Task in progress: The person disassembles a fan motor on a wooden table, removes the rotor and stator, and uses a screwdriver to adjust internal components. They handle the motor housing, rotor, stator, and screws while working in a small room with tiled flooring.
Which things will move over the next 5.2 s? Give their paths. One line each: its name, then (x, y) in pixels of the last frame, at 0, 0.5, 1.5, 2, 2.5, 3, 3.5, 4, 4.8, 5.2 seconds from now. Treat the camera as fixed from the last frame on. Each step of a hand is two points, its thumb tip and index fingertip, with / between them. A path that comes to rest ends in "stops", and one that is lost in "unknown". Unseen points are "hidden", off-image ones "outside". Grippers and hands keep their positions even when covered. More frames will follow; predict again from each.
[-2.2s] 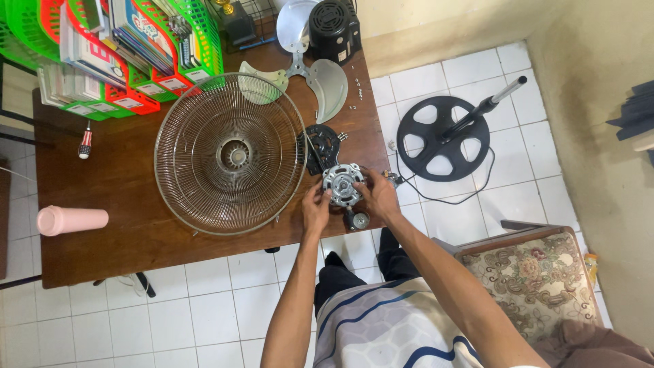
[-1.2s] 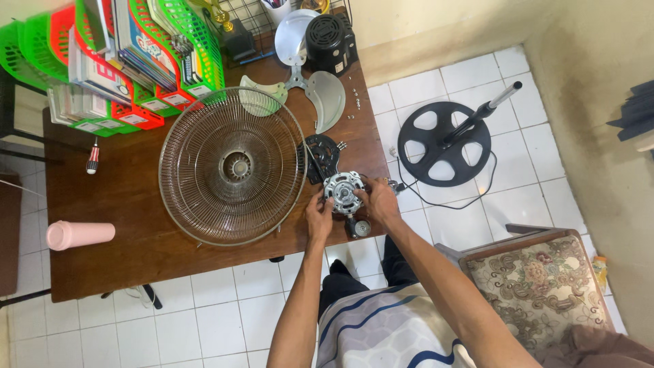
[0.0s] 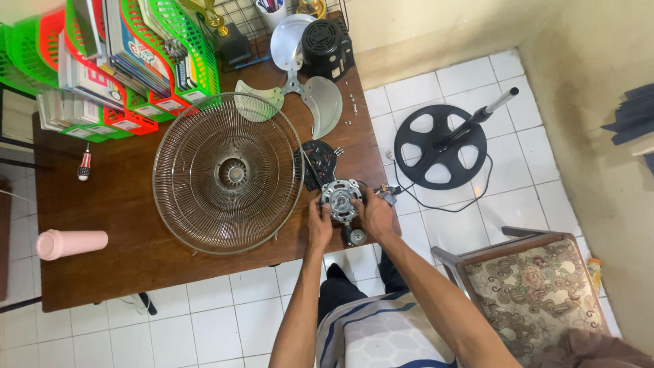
left hand: (328, 204)/(321, 194) (320, 191)/(325, 195) (323, 191)/(327, 195) (325, 191)/(329, 194) (319, 190)/(327, 198) (324, 198)/(327, 201) (322, 198)/(329, 202) (322, 197)/(329, 203) (314, 197)/(323, 203) (314, 176)/(316, 191)
right hand: (352, 200)/(362, 190) (355, 191)/(359, 185) (360, 184)/(361, 186) (357, 187)/(360, 191) (356, 177)/(362, 185) (351, 166)/(357, 172) (330, 168)/(338, 168) (353, 174)/(354, 174) (351, 196)/(348, 182) (351, 196)/(348, 183)

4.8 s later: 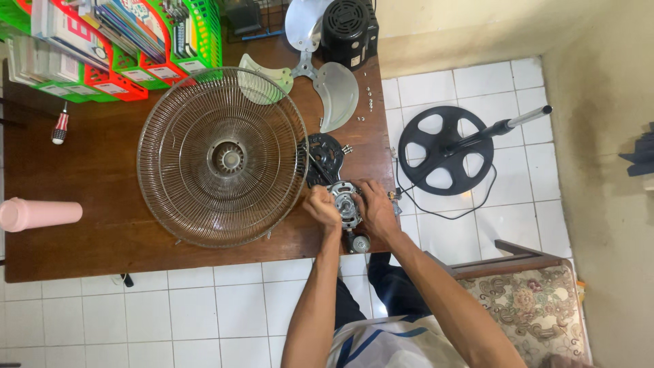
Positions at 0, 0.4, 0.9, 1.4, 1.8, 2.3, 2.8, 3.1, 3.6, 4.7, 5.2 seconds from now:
left hand: (313, 190)/(322, 198) (316, 169)/(316, 185) (324, 157)/(325, 171) (317, 184)/(316, 186) (317, 187)/(328, 198) (329, 201)/(315, 193) (343, 229)/(344, 220) (345, 230)/(344, 220) (328, 236)/(321, 224) (312, 210)/(310, 198) (346, 141)/(340, 138)
right hand: (354, 196)/(352, 181) (354, 196)/(352, 181) (355, 195)/(353, 179) (359, 171)/(363, 184) (360, 175)/(367, 186) (362, 209)/(367, 198) (357, 229)/(358, 216) (358, 230)/(355, 214) (369, 238)/(373, 218) (377, 224)/(378, 209) (373, 160)/(374, 152)

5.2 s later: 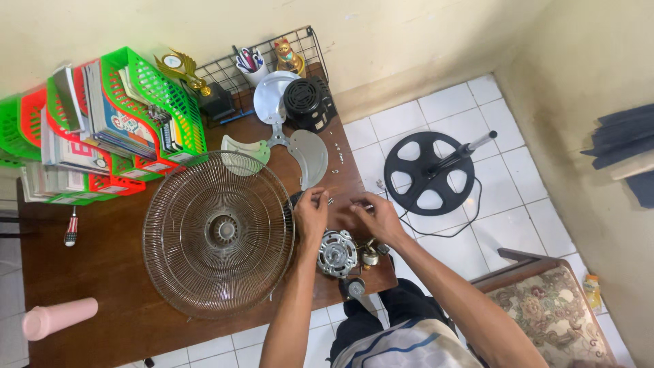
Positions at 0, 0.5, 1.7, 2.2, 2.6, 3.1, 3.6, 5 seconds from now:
small metal screw: hidden (337, 176) (313, 188) (301, 227) (286, 289) (269, 322) (280, 319) (342, 314)
left hand: (326, 194)/(321, 191) (335, 183)/(334, 178) (314, 192)/(312, 190) (296, 230)/(297, 224) (283, 293)/(282, 286) (266, 327)/(265, 316) (278, 323)/(275, 312) (339, 325)/(338, 310)
right hand: (353, 208)/(353, 200) (351, 212)/(347, 191) (353, 208)/(351, 197) (315, 243)/(314, 226) (291, 308)/(290, 287) (275, 341)/(274, 319) (286, 334)/(283, 315) (356, 325)/(347, 308)

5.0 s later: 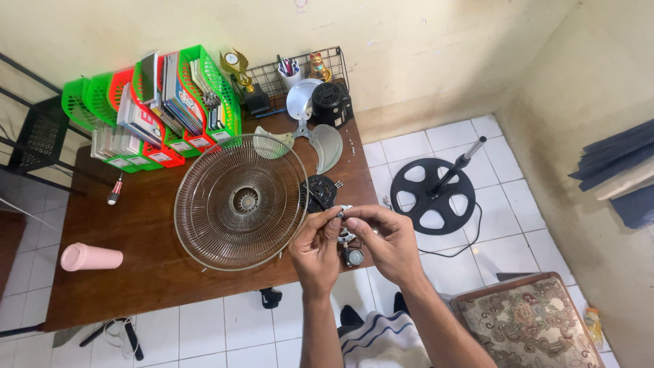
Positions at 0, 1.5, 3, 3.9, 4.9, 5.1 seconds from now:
small metal screw: (341, 215) (340, 218) (339, 221) (312, 231) (268, 243) (272, 243)
left hand: (338, 221)/(338, 210) (340, 225)/(337, 215) (340, 230)/(335, 219) (311, 242)/(308, 227) (270, 247)/(267, 243) (273, 247)/(271, 243)
right hand: (351, 223)/(345, 214) (346, 226)/(342, 218) (343, 227)/(338, 223) (317, 227)/(309, 239) (319, 211)/(322, 204) (321, 212)/(326, 202)

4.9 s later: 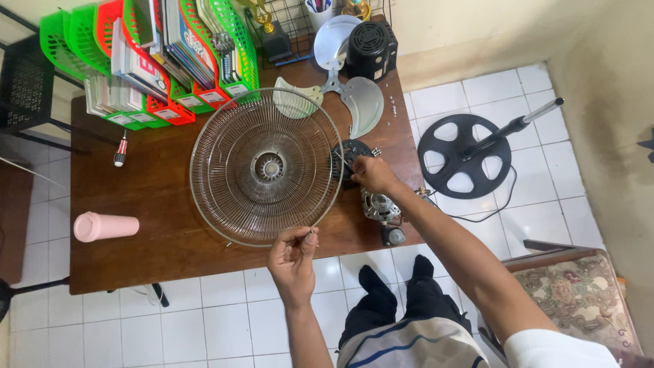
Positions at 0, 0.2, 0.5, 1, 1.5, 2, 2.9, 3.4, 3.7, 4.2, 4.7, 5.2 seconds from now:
black-handled screwdriver: (349, 169) (349, 165) (350, 176) (362, 164) (405, 203) (460, 250) (506, 278) (487, 313) (432, 313) (398, 308) (394, 274) (392, 246)
small metal screw: (311, 231) (313, 229) (315, 227) (310, 235) (333, 220) (413, 223) (442, 248) (424, 263) (387, 269) (378, 269) (382, 240) (378, 216)
left hand: (313, 236)/(309, 231) (315, 234)/(312, 229) (315, 233)/(312, 228) (309, 242)/(307, 234) (332, 226)/(331, 218) (402, 228)/(409, 225) (439, 251)/(447, 243) (420, 266)/(423, 255) (383, 274)/(388, 265) (375, 265)/(377, 265) (380, 241)/(381, 240) (380, 221)/(377, 216)
right hand: (353, 177)/(355, 169) (352, 175)/(357, 164) (348, 183)/(358, 168) (360, 167)/(367, 161) (409, 226)/(406, 220) (480, 263)/(465, 251) (523, 287)/(512, 281) (494, 330)/(487, 297) (441, 324)/(435, 298) (394, 316)/(401, 302) (389, 284)/(399, 271) (389, 256)/(395, 245)

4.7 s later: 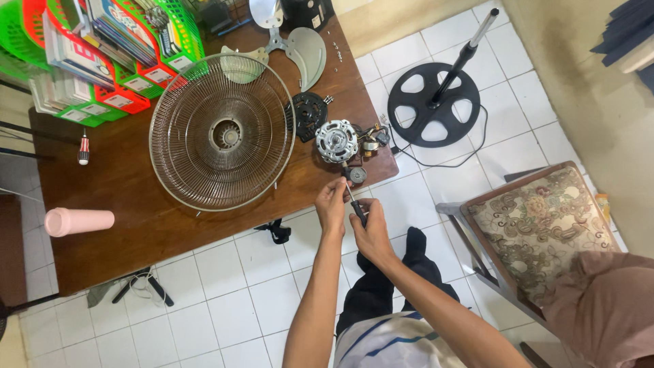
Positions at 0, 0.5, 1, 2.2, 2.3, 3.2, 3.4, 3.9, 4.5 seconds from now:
black-handled screwdriver: (356, 204) (355, 184) (357, 182) (357, 178) (356, 178) (357, 175) stops
small metal screw: (345, 181) (343, 163) (344, 163) hidden hidden hidden hidden hidden hidden
left hand: (343, 181)/(345, 181) (345, 167)/(344, 164) (349, 170)/(345, 164) (343, 162)/(327, 129) (343, 162)/(327, 128) (341, 165)/(326, 132) (338, 159)/(327, 129) (345, 146)/(325, 120) (342, 149)/(323, 125)
right hand: (353, 215)/(361, 202) (354, 195)/(359, 184) (355, 189)/(359, 182) (358, 186)/(361, 188) (360, 184)/(359, 190) (359, 182)/(362, 185) (360, 184)/(364, 185) (370, 177)/(365, 189) (366, 179)/(368, 188)

